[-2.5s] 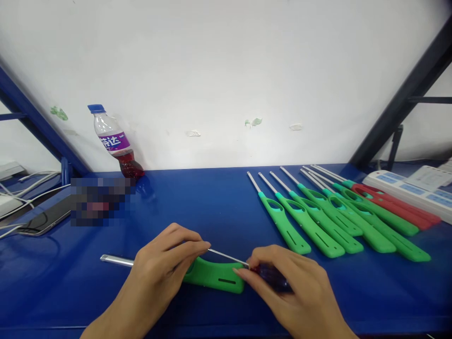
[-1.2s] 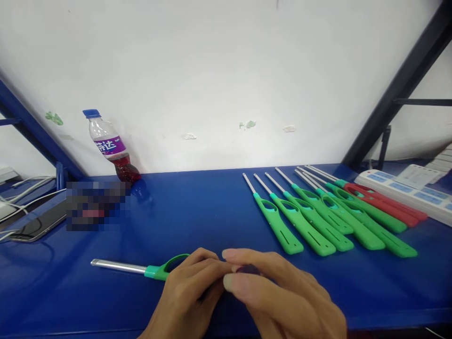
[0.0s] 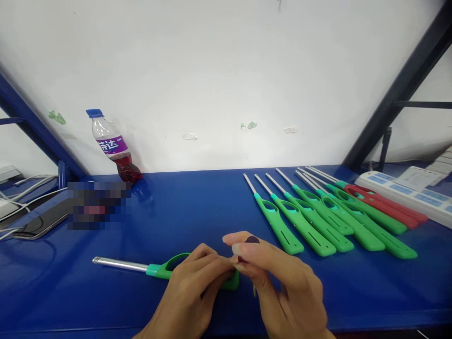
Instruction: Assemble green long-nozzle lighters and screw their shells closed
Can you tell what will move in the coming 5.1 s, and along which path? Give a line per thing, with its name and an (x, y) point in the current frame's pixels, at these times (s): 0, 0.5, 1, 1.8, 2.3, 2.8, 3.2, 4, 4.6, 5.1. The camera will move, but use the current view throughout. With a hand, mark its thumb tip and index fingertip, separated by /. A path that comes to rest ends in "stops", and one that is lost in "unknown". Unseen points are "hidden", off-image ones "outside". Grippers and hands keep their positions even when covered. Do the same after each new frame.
purple-handled screwdriver: (242, 256) (239, 260) (240, 261) (240, 252) (240, 247) (241, 240) (242, 248) (238, 257) stops
left hand: (226, 263)/(243, 273) (224, 261)/(239, 276) (230, 263)/(239, 276) (225, 263)/(241, 269) (224, 267)/(240, 276) (224, 266)/(244, 261) (227, 269)/(244, 270) (228, 264)/(244, 274) stops
right hand: (251, 258)/(238, 251) (249, 263)/(233, 258) (248, 261)/(231, 256) (244, 256)/(236, 242) (239, 252)/(236, 227) (239, 243)/(235, 218) (232, 249)/(233, 230) (230, 258)/(226, 238) (236, 258)/(237, 243) (238, 257)/(231, 241)

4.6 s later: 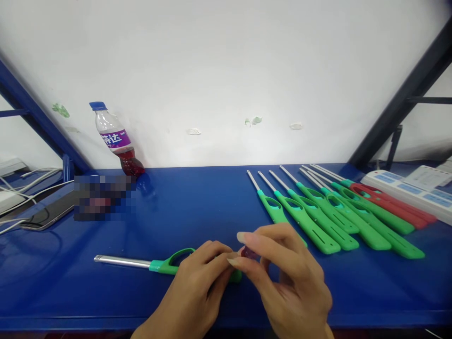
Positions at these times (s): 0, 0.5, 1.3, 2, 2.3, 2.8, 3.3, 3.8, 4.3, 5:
right hand: (241, 253)/(245, 238) (242, 253)/(238, 235) (242, 254)/(229, 230) (250, 256)/(238, 225) (248, 252)/(245, 235) (251, 249)/(249, 238) (254, 252)/(248, 239) (254, 255)/(243, 238) (253, 253)/(244, 234) (252, 255)/(242, 244)

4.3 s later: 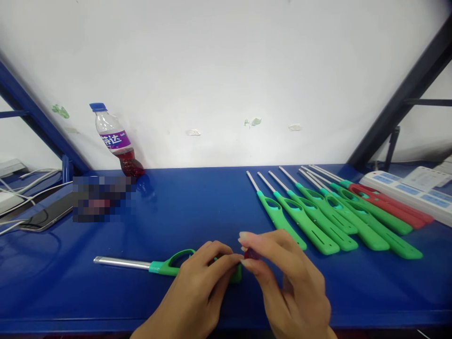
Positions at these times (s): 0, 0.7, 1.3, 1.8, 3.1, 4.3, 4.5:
purple-handled screwdriver: (248, 254) (249, 258) (250, 260) (246, 264) (251, 259) (247, 267) (248, 266)
left hand: (229, 264)/(252, 263) (227, 262)/(251, 261) (228, 263)/(252, 263) (228, 264)/(251, 266) (229, 265)/(248, 270) (228, 266)/(251, 271) (229, 266)/(252, 269)
right hand: (252, 254)/(244, 236) (251, 256)/(242, 245) (248, 264)/(242, 242) (249, 263)/(241, 252) (249, 257)/(253, 241) (249, 262)/(247, 264) (248, 263)/(250, 262)

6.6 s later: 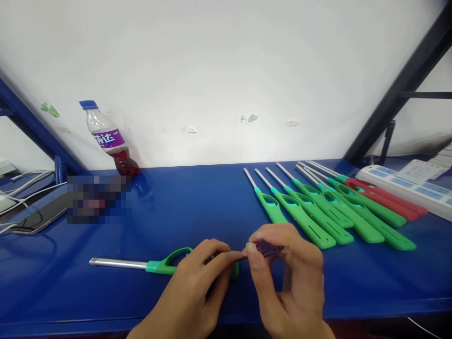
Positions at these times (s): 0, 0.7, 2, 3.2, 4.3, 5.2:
purple-handled screwdriver: (259, 248) (259, 248) (258, 249) (250, 268) (242, 267) (239, 280)
left hand: (227, 264)/(250, 258) (226, 263)/(250, 259) (227, 264)/(251, 259) (228, 267)/(249, 267) (226, 263)/(241, 275) (223, 266)/(235, 285)
right hand: (252, 255)/(260, 238) (250, 256)/(258, 239) (252, 259)/(255, 240) (233, 259)/(237, 262) (228, 257)/(229, 266) (227, 262)/(224, 269)

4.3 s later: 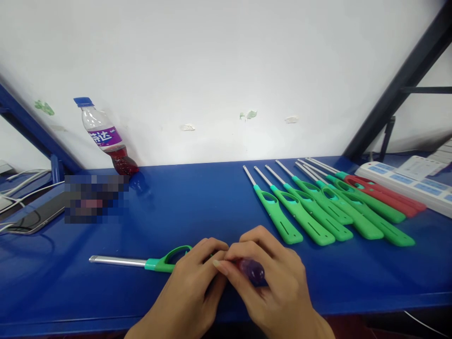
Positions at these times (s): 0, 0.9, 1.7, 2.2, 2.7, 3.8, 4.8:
purple-handled screwdriver: (242, 266) (238, 278) (262, 264) (250, 243) (241, 242) (243, 237) (239, 240)
left hand: (225, 261)/(240, 273) (223, 264)/(234, 283) (226, 259)/(244, 252) (224, 258)/(243, 258) (224, 259)/(242, 264) stops
right hand: (227, 255)/(228, 264) (226, 261)/(223, 268) (248, 252)/(239, 252) (243, 239)/(235, 238) (233, 238)/(229, 242) (247, 243)/(228, 217) (246, 245)/(225, 229)

